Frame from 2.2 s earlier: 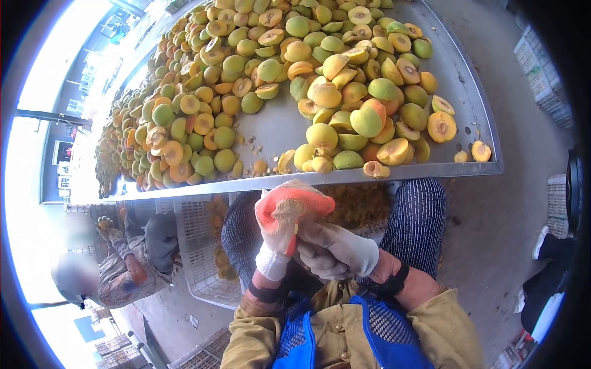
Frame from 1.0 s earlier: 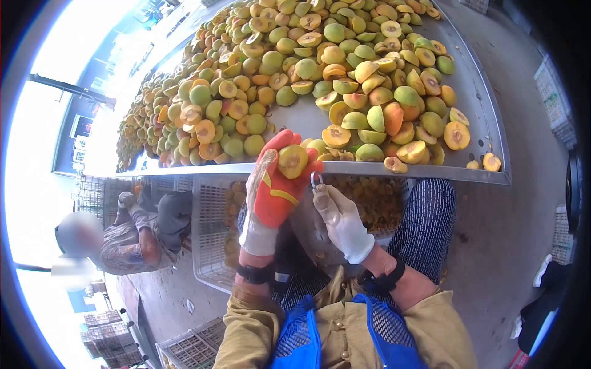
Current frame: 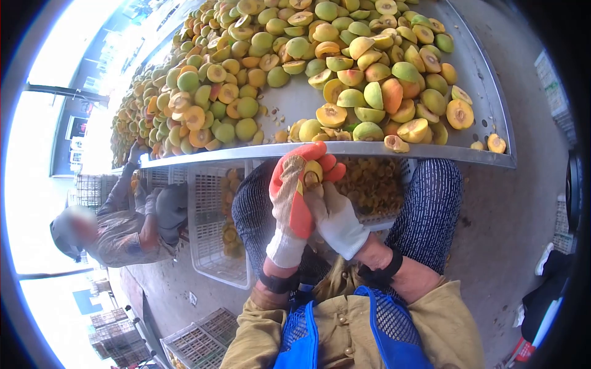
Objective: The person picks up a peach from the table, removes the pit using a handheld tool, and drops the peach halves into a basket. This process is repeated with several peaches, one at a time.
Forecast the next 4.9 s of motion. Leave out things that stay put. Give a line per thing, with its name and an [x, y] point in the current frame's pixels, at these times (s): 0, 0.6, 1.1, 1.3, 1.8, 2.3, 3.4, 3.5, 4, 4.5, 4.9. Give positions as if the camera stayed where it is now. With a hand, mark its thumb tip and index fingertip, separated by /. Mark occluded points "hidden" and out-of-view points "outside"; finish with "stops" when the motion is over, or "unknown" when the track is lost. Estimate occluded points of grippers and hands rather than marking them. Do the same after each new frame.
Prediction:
metal pitting tool: [311, 181] [311, 182] [311, 182] [306, 189] [310, 189] [318, 169] [308, 175] [308, 177] [309, 180] [310, 184] [311, 188]
peach half: [311, 130] [311, 130] [311, 130] [311, 130] [308, 121] [274, 103] [307, 165] [309, 166] [313, 175] [314, 180] [245, 183]
left hand: [296, 159]/[316, 150] [312, 166]/[331, 165] [219, 188]/[215, 182] [260, 143]/[258, 127] [309, 117]/[311, 107] [271, 101]/[279, 86] [293, 163]/[302, 144] [293, 162]/[304, 146] [295, 172]/[310, 156] [305, 170]/[322, 164] [230, 164]/[249, 160]
right hand: [308, 192]/[315, 193] [323, 187]/[326, 224] [321, 183]/[318, 214] [314, 188]/[312, 215] [314, 188]/[314, 214] [319, 175]/[318, 199] [307, 186]/[308, 188] [307, 187]/[309, 189] [306, 194]/[299, 200] [317, 190]/[328, 230] [328, 186]/[326, 223]

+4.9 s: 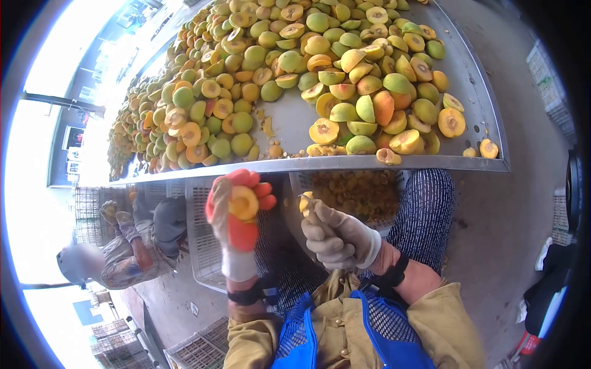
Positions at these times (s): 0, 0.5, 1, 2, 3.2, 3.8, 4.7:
metal pitting tool: [306, 205] [334, 175] [320, 174] [307, 198] [307, 202] [305, 205] hidden
peach half: [324, 131] [331, 133] [300, 191] [304, 194] [305, 197] [306, 198] [314, 189]
left hand: [227, 184]/[246, 179] [330, 128]/[321, 100] [297, 177]/[297, 163] [288, 189]/[301, 170] [287, 182]/[299, 170] [286, 190]/[306, 175] [294, 171]/[319, 168]
right hand: [322, 203]/[321, 237] [336, 180]/[325, 203] [315, 188]/[311, 190] [309, 205]/[308, 207] [303, 212]/[310, 210] [305, 211]/[300, 217] [308, 209]/[308, 208]

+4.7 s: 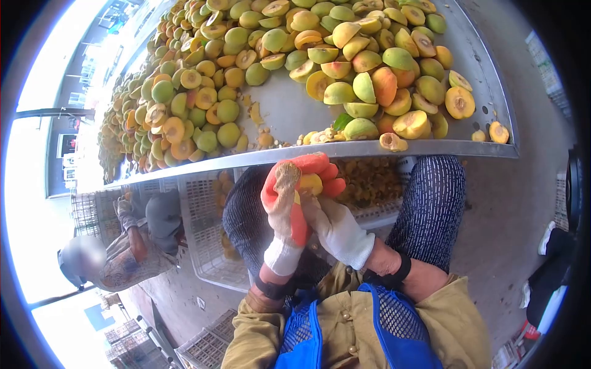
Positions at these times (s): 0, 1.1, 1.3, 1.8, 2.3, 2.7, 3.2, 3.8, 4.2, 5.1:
metal pitting tool: hidden hidden [303, 204] [298, 206] [297, 212] [296, 204] [293, 188] [288, 157] [287, 186] hidden
peach half: [309, 184] [312, 198] [211, 215] hidden hidden hidden hidden hidden hidden hidden
peach half: hidden hidden hidden hidden hidden hidden [282, 130] [249, 178] [274, 189] [298, 195]
left hand: [284, 167]/[315, 161] [288, 166]/[325, 171] [191, 191]/[215, 189] [340, 143]/[339, 120] [326, 155]/[326, 156] [328, 139]/[326, 112] [288, 131]/[288, 104] [216, 167]/[242, 141] [247, 180]/[266, 156] [285, 177]/[303, 170]
right hand: [304, 206]/[304, 204] [328, 203]/[330, 245] [313, 214]/[323, 242] [298, 213]/[304, 219] [304, 221]/[315, 221] [415, 148]/[427, 125] [354, 135]/[361, 115] [294, 179]/[292, 195] [286, 203]/[297, 200] [296, 206]/[287, 202]

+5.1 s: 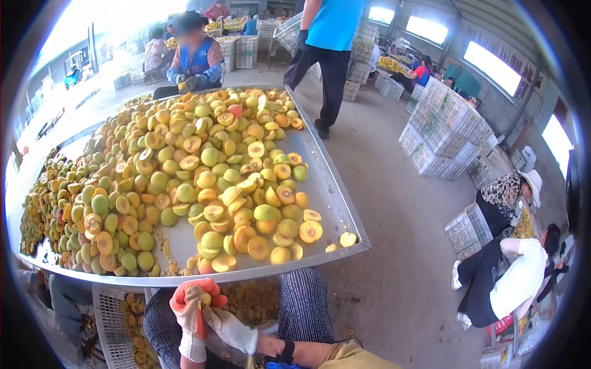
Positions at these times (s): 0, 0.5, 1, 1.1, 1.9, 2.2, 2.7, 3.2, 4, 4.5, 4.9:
metal pitting tool: hidden hidden [198, 321] [209, 300] [226, 278] [214, 290] [215, 297] [229, 288] [202, 304] [203, 312] hidden
peach half: [204, 299] [204, 307] [166, 307] [134, 318] hidden hidden hidden hidden hidden hidden hidden
peach half: [211, 243] [211, 243] [211, 243] [211, 243] [203, 283] [195, 304] [192, 307] [211, 304] [195, 301] [201, 306] hidden
left hand: [196, 287]/[205, 285] [200, 297]/[212, 296] [142, 288]/[166, 291] [120, 296]/[122, 290] [210, 296]/[193, 259] [211, 317]/[188, 277] [206, 320]/[175, 282] [184, 308]/[180, 278] [180, 293]/[189, 280] [191, 295]/[197, 291] [197, 300]/[202, 295]
right hand: [202, 311]/[195, 312] [208, 315]/[217, 337] [215, 313]/[222, 337] [220, 299]/[222, 318] [221, 286]/[215, 288] [213, 300]/[208, 301] [208, 314]/[209, 308] [221, 309]/[220, 300] [205, 313]/[208, 315] [202, 319]/[208, 318] [207, 320]/[207, 328]

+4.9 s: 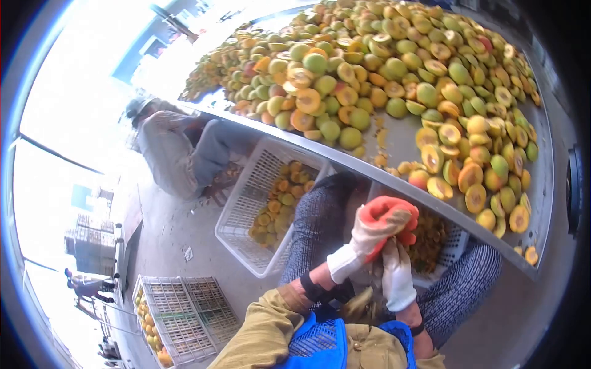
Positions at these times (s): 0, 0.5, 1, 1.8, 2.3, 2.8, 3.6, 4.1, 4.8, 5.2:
metal pitting tool: hidden hidden hidden hidden hidden hidden [437, 222] [423, 229] [398, 220] [394, 229]
peach half: [432, 158] [432, 158] [432, 158] [432, 158] [432, 158] [432, 158] [412, 209] [394, 224] [392, 215] [393, 224]
left hand: [405, 213]/[409, 210] [406, 217]/[411, 215] [409, 220]/[413, 214] [420, 218]/[423, 218] [428, 239]/[428, 236] [306, 166]/[305, 159] [424, 211]/[425, 191] [398, 216]/[408, 202] [391, 196]/[407, 192] [396, 203]/[412, 207]
right hand: [389, 238]/[379, 245] [389, 241]/[376, 245] [387, 247]/[380, 242] [395, 242]/[382, 249] [401, 244]/[393, 268] [418, 230]/[413, 250] [433, 231]/[419, 233] [411, 231]/[405, 223] [394, 229]/[390, 226] [388, 238]/[381, 235]

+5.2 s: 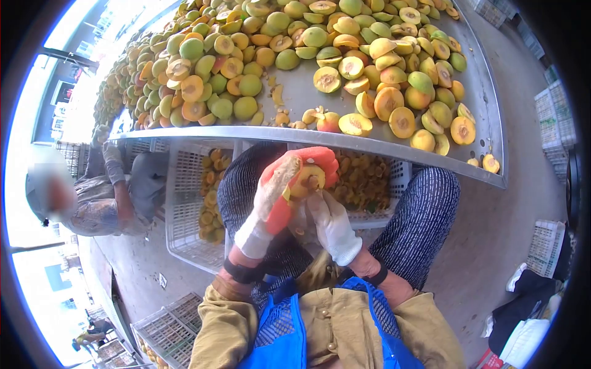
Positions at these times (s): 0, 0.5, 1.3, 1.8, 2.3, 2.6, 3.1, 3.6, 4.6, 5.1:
peach half: [307, 181] [318, 184] [316, 186] [284, 188] [285, 167] [286, 156] hidden hidden [305, 192] [324, 194]
left hand: [293, 160]/[320, 156] [311, 166]/[321, 162] [308, 175]/[320, 162] [274, 172]/[295, 158] [251, 173]/[264, 154] [274, 138]/[293, 134] [350, 125]/[353, 114] [344, 115]/[349, 115] [292, 164]/[321, 173] [315, 165]/[337, 174]
right hand: [310, 197]/[304, 195] [312, 196]/[298, 208] [310, 201]/[301, 224] [291, 203]/[289, 200] [280, 198]/[274, 194] [291, 179]/[287, 178] [337, 143]/[333, 177] [337, 147]/[333, 186] [316, 197]/[315, 226] [326, 199]/[320, 226]

